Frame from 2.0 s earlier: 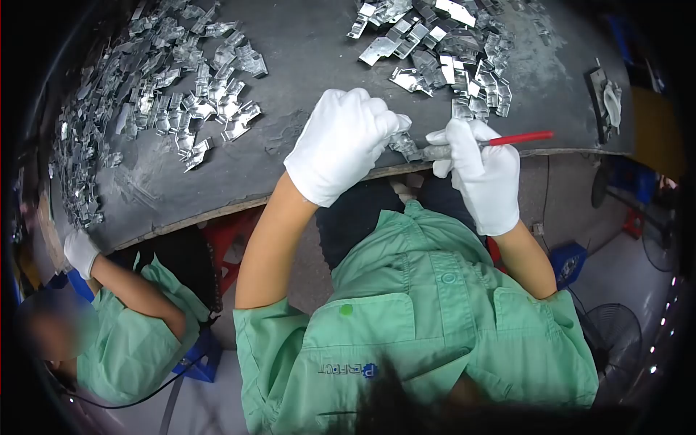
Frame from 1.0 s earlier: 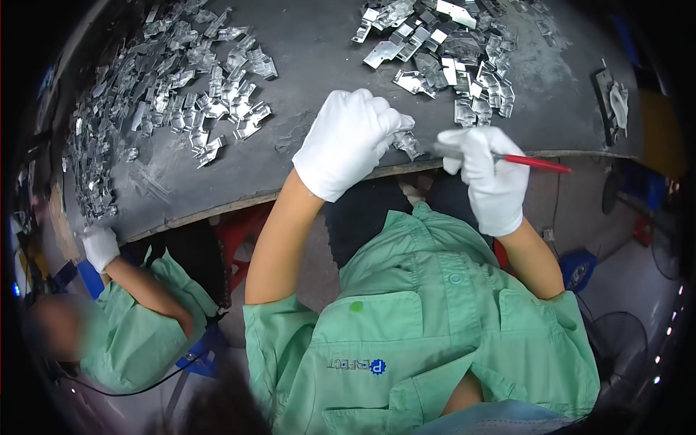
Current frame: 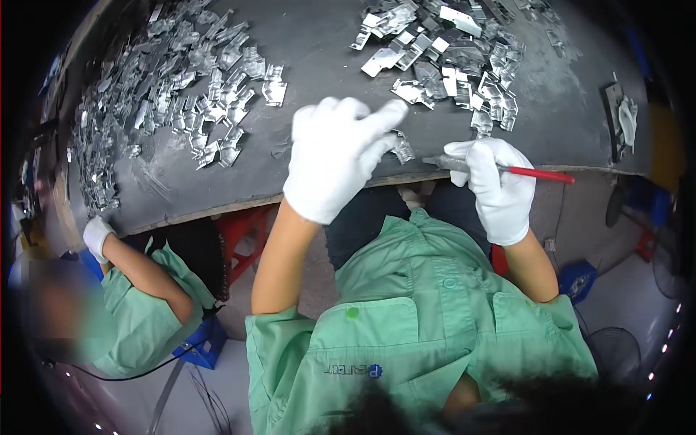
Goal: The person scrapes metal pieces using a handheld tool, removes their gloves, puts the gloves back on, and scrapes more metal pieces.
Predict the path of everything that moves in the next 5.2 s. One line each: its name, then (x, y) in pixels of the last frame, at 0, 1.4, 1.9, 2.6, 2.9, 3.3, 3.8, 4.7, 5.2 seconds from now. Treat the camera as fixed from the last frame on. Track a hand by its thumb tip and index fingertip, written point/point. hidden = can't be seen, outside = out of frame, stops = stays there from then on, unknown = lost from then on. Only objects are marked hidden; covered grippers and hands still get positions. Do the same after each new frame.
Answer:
red-handled scraper: (500, 169) (492, 168) (474, 141) (468, 116) (460, 128) (471, 131) (488, 140) (550, 166) (534, 162)
shiny metal bracket: (400, 147) (395, 150) (397, 150) (398, 149) (400, 150) (400, 150) (401, 149) (401, 145) (290, 91)
left hand: (387, 141)/(398, 115) (384, 137)/(399, 129) (385, 137)/(397, 132) (383, 141)/(395, 134) (383, 141)/(397, 132) (379, 137)/(403, 129) (385, 137)/(403, 128) (390, 138)/(402, 130) (305, 108)/(305, 76)
right hand: (463, 148)/(453, 151) (456, 142)/(442, 149) (447, 137)/(434, 143) (430, 103)/(427, 132) (420, 118)/(421, 137) (429, 125)/(423, 137) (445, 124)/(434, 141) (516, 138)/(498, 134) (519, 133)/(506, 135)

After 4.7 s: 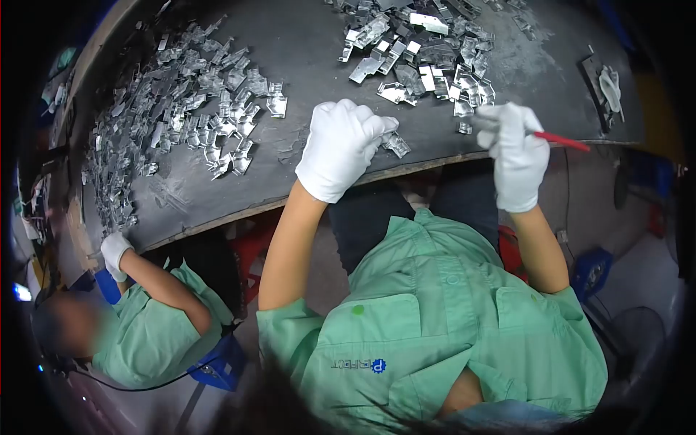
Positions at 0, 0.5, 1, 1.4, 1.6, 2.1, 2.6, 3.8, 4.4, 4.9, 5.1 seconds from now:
red-handled scraper: (526, 133) (515, 136) (536, 144) (488, 143) (475, 146) (449, 165) (456, 167) (461, 124) (540, 127) (505, 141) (482, 154)
shiny metal bracket: (394, 142) (291, 104) (279, 111) stops
shiny metal bracket: (464, 116) (464, 116) (441, 126) (387, 141) (392, 140) (387, 141) (386, 143) (388, 141) (346, 127) (304, 115) (304, 115)
shiny metal bracket: (397, 95) (397, 95) (397, 95) (397, 95) (397, 95) (397, 95) (397, 95) (397, 95) (397, 95) (407, 148) (409, 149)
left hand: (382, 136)/(391, 127) (304, 115)/(300, 86) (445, 153)/(446, 127) (372, 136)/(376, 107) (380, 137)/(391, 120) (374, 136)/(387, 125) (377, 137)/(388, 125) (374, 137)/(391, 124) (367, 116)/(364, 84) (392, 151)/(402, 129) (391, 141)/(403, 130)
right hand: (489, 113)/(474, 114) (495, 112)/(485, 116) (524, 118)/(505, 121) (462, 123)/(448, 133) (440, 131)/(434, 141) (399, 146)/(406, 147) (412, 149)/(411, 151) (428, 112)/(420, 130) (527, 102)/(505, 107) (483, 120)/(465, 130) (445, 143)/(440, 144)

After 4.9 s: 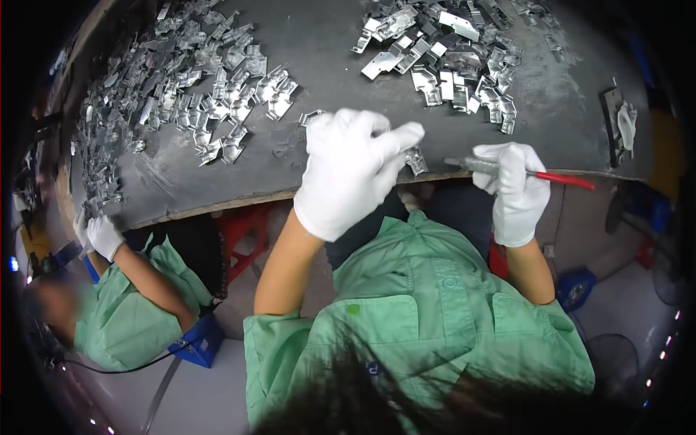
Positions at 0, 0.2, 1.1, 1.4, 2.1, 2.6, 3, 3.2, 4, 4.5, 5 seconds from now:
red-handled scraper: (522, 173) (495, 182) (480, 196) (493, 160) (495, 162) (531, 192) (540, 177) (528, 175) (481, 162) (478, 202) (478, 197)
shiny metal bracket: (414, 159) (415, 159) (416, 157) (414, 158) (416, 158) (371, 142) (321, 113) stops
shiny metal bracket: (426, 86) (426, 86) (426, 86) (426, 86) (426, 86) (426, 86) (430, 107) (418, 145) stops
left hand: (399, 159)/(413, 139) (398, 147)/(414, 138) (395, 146)/(413, 135) (399, 146)/(414, 139) (395, 143)/(413, 138) (349, 129)/(363, 113) (431, 133)/(433, 103) (414, 170)/(419, 134) (401, 135)/(414, 124) (404, 136)/(415, 125) (405, 136)/(406, 134)
right hand: (504, 147)/(481, 152) (459, 163)/(453, 163) (440, 168)/(439, 169) (477, 132)/(458, 151) (462, 142)/(452, 152) (505, 166)/(486, 167) (533, 153)/(512, 153) (515, 151)/(495, 152) (453, 141)/(448, 146) (437, 161)/(443, 161) (438, 163)/(442, 166)

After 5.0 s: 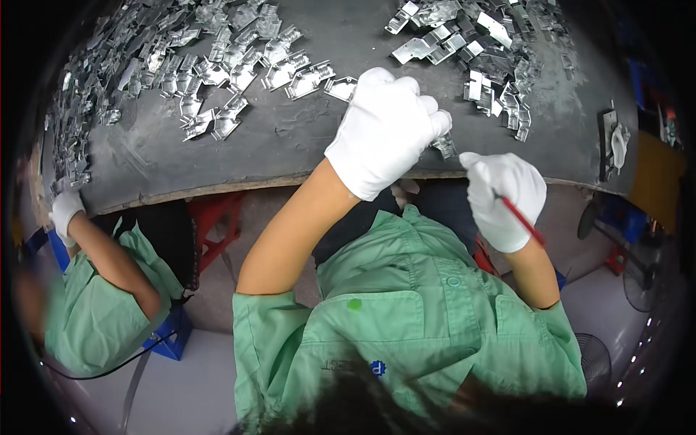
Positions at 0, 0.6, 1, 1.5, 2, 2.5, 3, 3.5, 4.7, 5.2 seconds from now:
red-handled scraper: (503, 202) (521, 161) (498, 195) (428, 220) (544, 183) (542, 187) (534, 188) (485, 212) (506, 208) (517, 164)
shiny metal bracket: (443, 140) (442, 139) (438, 133) (438, 138) (384, 84) (318, 35) stops
shiny metal bracket: (412, 50) (412, 50) (412, 50) (412, 50) (415, 52) (427, 106) (437, 150) stops
left hand: (430, 129)/(430, 128) (423, 127)/(447, 119) (422, 124)/(447, 121) (422, 126)/(448, 123) (414, 72)/(396, 45) (427, 166)/(456, 142) (429, 136)/(440, 120) (420, 134)/(441, 126) (422, 134)/(438, 129) (422, 133)/(447, 129)
right hand: (466, 163)/(470, 167) (500, 135)/(481, 145) (456, 165)/(466, 167) (426, 177)/(437, 186) (531, 154)/(511, 155) (530, 157)/(509, 157) (513, 159)/(494, 161) (453, 169)/(461, 166) (466, 165)/(469, 167) (493, 140)/(473, 152)

